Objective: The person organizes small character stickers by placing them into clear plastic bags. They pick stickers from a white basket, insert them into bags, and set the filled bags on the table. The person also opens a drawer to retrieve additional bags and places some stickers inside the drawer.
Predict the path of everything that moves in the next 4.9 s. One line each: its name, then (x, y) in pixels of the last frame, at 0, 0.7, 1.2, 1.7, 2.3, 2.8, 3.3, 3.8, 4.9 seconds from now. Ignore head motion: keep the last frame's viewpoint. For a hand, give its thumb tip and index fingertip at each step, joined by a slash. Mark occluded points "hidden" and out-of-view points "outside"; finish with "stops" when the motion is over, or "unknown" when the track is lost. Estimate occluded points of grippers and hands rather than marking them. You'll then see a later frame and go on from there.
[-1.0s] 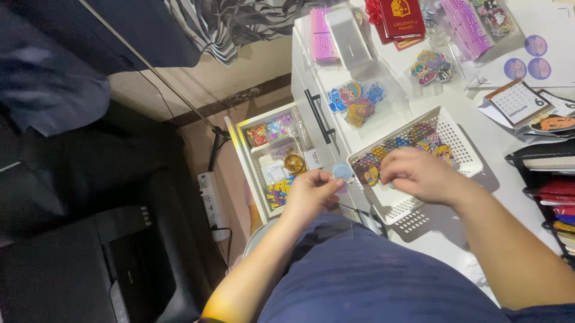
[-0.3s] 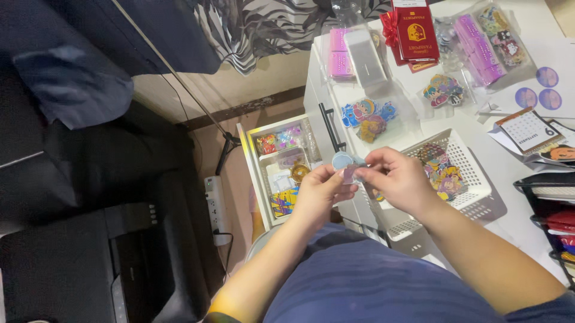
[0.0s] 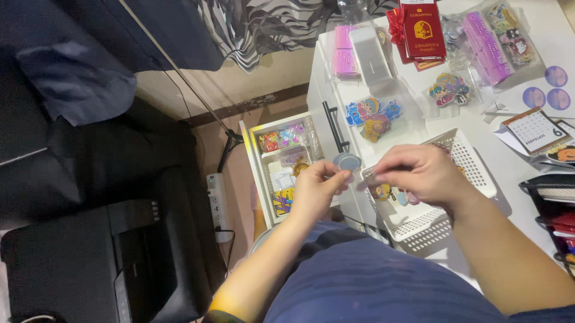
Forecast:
small stack of blue and pink stickers: (349, 164) (363, 180) (366, 176) (389, 152) (373, 179) (379, 177) (384, 191) (380, 181) (364, 198)
small clear plastic bag: (354, 193) (356, 204) (354, 199) (359, 202) (362, 203) (369, 202) (372, 200) (366, 196) (364, 204)
left hand: (348, 173)/(342, 175) (357, 193)/(347, 191) (352, 176)/(351, 176) (362, 187)/(333, 135) (364, 195)/(350, 147) (370, 192)/(361, 155) (373, 198)/(370, 159) (364, 195)/(359, 157) (367, 202)/(361, 161)
right hand: (380, 183)/(376, 174) (368, 184)/(357, 176) (373, 179)/(368, 159) (395, 154)/(395, 137) (381, 174)/(379, 167) (379, 175)/(377, 161) (389, 190)/(385, 180) (388, 176)/(385, 169) (364, 189)/(366, 180)

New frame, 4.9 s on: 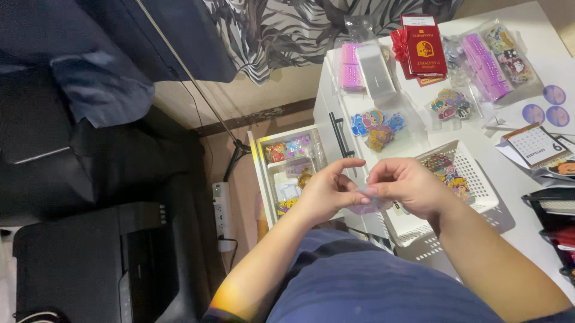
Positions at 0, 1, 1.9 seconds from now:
left hand: (369, 204)/(364, 166) (351, 196)/(351, 170) (361, 206)/(368, 180)
right hand: (366, 192)/(369, 185) (375, 191)/(371, 182) (370, 203)/(365, 194)

